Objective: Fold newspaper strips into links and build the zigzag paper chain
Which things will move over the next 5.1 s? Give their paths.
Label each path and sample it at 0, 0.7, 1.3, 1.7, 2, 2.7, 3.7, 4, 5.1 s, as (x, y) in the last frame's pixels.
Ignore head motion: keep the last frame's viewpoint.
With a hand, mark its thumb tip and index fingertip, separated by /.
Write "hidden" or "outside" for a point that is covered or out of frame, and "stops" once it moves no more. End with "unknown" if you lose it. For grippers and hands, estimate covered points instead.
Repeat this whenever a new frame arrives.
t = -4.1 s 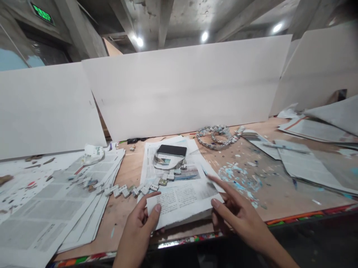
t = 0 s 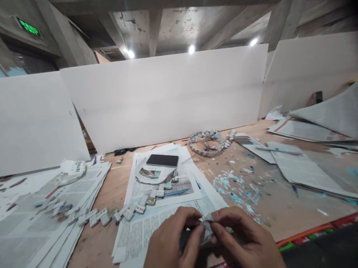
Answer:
folded newspaper strip: (205, 233) (207, 233) (193, 227) (187, 226) (185, 225) (181, 209) (180, 202) (180, 202) (182, 206)
left hand: (194, 227)/(201, 222) (197, 228)/(206, 227) (190, 212)/(196, 222) (182, 206)/(184, 213) (180, 205)/(182, 211) (179, 185)/(175, 178) (185, 192)/(186, 212) (182, 193)/(181, 218) (192, 186)/(191, 205)
right hand: (212, 222)/(212, 225) (212, 220)/(210, 225) (194, 194)/(196, 200) (181, 190)/(183, 190) (183, 191)/(182, 194) (185, 172)/(183, 174) (192, 171)/(191, 174) (192, 171)/(191, 174) (190, 174)/(189, 178)

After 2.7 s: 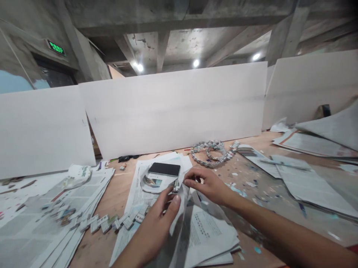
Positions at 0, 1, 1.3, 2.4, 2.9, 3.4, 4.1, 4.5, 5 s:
folded newspaper strip: (180, 220) (179, 212) (179, 212) (181, 216) (179, 216) (181, 200) (176, 193) (176, 193) (178, 196)
left hand: (179, 195)/(176, 187) (184, 202)/(184, 223) (181, 203)/(179, 228) (191, 196)/(190, 216) (188, 202)/(186, 219) (181, 207)/(177, 221) (161, 208)/(164, 206) (157, 207)/(159, 206) (163, 210)/(164, 214)
right hand: (185, 182)/(184, 184) (191, 181)/(191, 184) (191, 181)/(191, 184) (189, 185)/(189, 189) (191, 178)/(191, 181) (198, 169)/(198, 172) (202, 162)/(202, 162) (203, 162)/(202, 164) (197, 165)/(198, 168)

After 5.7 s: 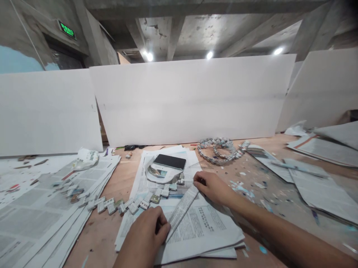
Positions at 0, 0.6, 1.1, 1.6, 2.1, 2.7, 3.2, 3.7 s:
left hand: (163, 227)/(165, 231) (159, 228)/(177, 210) (169, 227)/(194, 202) (160, 245)/(185, 227) (160, 265)/(177, 235) (156, 255)/(177, 235) (159, 254)/(177, 234) (167, 251)/(177, 233)
right hand: (193, 183)/(195, 186) (197, 183)/(194, 182) (197, 184)/(195, 184) (197, 184)/(195, 184) (198, 184)/(196, 184) (189, 201)/(196, 187) (202, 178)/(204, 173) (195, 196)/(197, 185)

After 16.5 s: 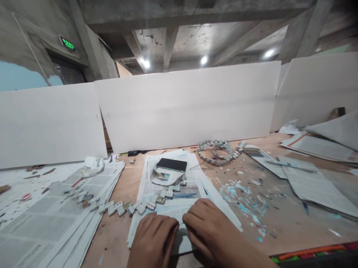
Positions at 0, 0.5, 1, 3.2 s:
folded newspaper strip: (181, 227) (180, 220) (185, 227) (192, 235)
left hand: (173, 227)/(178, 229) (145, 227)/(147, 218) (160, 226)/(159, 235) unknown
right hand: (191, 227)/(189, 235) (213, 214)/(207, 219) (215, 212)/(211, 217) (232, 226)/(229, 224)

